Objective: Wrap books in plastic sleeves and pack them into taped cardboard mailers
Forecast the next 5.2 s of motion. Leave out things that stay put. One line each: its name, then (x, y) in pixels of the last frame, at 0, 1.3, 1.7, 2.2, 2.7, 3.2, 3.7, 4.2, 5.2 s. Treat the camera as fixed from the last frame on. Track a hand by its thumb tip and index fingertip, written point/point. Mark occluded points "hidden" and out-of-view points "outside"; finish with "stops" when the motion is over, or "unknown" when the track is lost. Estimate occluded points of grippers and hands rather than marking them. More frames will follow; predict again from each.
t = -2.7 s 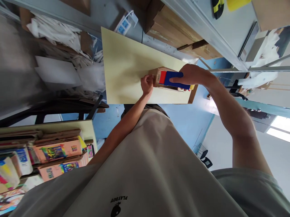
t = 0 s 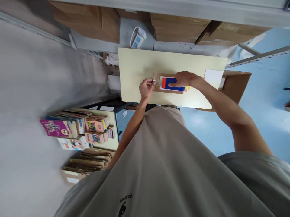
blue and orange tape dispenser: (174, 84) (189, 89) (195, 90) outside outside stops
small cardboard mailer box: (167, 83) (167, 83) (169, 83) (179, 88) (174, 83) (170, 82) (169, 82) (174, 81) (181, 82)
left hand: (156, 79)/(153, 81) (154, 80)/(152, 81) (153, 80)/(152, 78) (241, 21)/outside (166, 68)/(167, 58) (158, 79)/(154, 87) (160, 82)/(153, 87) (160, 86)/(160, 86) (169, 80)/(170, 77)
right hand: (165, 89)/(174, 82) (189, 92)/(194, 90) (194, 92)/(198, 93) (243, 5)/outside (221, 42)/(237, 19) (180, 85)/(183, 83) (176, 84)/(185, 82) (184, 91)/(191, 86) (204, 77)/(211, 75)

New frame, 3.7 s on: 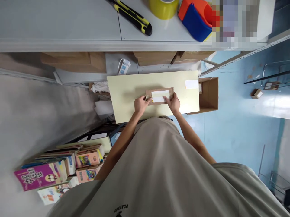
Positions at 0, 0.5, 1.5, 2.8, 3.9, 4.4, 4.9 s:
small cardboard mailer box: (159, 96) (164, 94) (169, 94) stops
white shipping label: (192, 84) (192, 84) (192, 84) (194, 82) (195, 81) (181, 83) (180, 84)
left hand: (151, 97)/(146, 103) (152, 101)/(153, 100) (159, 94)/(159, 92) (192, 81)/(190, 83) (191, 80)/(187, 78) (180, 79)/(177, 79) (178, 79)/(176, 81)
right hand: (166, 96)/(173, 93) (174, 100)/(178, 95) (186, 86)/(191, 83) (192, 82)/(188, 84) (195, 83)/(191, 85) (183, 78)/(185, 84) unknown

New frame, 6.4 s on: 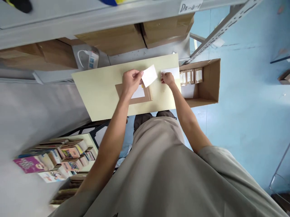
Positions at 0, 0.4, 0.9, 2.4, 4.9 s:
white shipping label: (149, 76) (150, 92) (145, 103) (76, 112) (76, 112)
right hand: (159, 72)/(161, 76) (157, 92)/(159, 93) (154, 101)/(156, 93) (84, 109)/(94, 102) (76, 114)/(84, 115)

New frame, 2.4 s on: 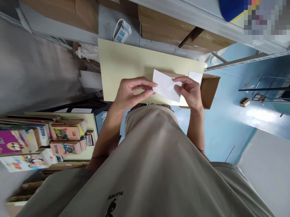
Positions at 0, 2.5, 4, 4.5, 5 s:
white shipping label: (167, 86) (140, 86) (166, 91) (167, 83) (166, 83)
left hand: (157, 92)/(155, 87) (107, 61)/(103, 59) (161, 86)/(155, 91) (163, 80)/(157, 84) (162, 80)/(158, 83)
right hand: (173, 85)/(172, 81) (144, 87)/(147, 91) (175, 92)/(175, 95) (175, 83)/(174, 87) (176, 84)/(174, 85)

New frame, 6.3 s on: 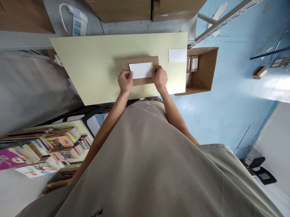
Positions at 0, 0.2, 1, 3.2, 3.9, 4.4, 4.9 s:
small cardboard mailer box: (141, 71) (141, 71) (141, 71) (139, 71) (152, 79) (155, 90) (170, 88)
left hand: (135, 66)/(132, 74) (136, 66)/(132, 74) (134, 71)/(133, 74) (132, 78)/(125, 74) unknown
right hand: (150, 66)/(153, 69) (152, 69)/(154, 71) (141, 75)/(143, 76) (154, 75)/(156, 76) (168, 84)/(165, 85) (170, 94)/(170, 92) (186, 95)/(183, 96)

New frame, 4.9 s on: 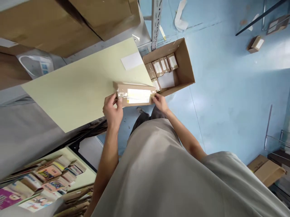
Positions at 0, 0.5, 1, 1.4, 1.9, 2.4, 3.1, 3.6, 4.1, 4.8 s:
small cardboard mailer box: (135, 95) (173, 82) (168, 84) (164, 80) (164, 80) hidden hidden hidden hidden hidden
small orange book: (56, 184) (56, 184) (56, 184) (56, 184) (56, 184) (56, 184) (56, 184) (56, 184) (58, 184) (41, 174)
left hand: (120, 99)/(120, 92) (176, 79)/(178, 71) (169, 80)/(170, 73) (166, 87)/(166, 85) (163, 92)/(164, 89) (124, 107)/(124, 101) (67, 168)/(66, 163) (53, 192)/(54, 189) (65, 184)/(64, 184) (40, 181)/(43, 175)
right hand: (153, 96)/(151, 98) (179, 92)/(179, 92) (173, 91)/(173, 92) (170, 94)/(171, 95) (169, 91)/(170, 92) (128, 92)/(131, 92) (41, 173)/(55, 161) (23, 201)/(37, 190) unknown

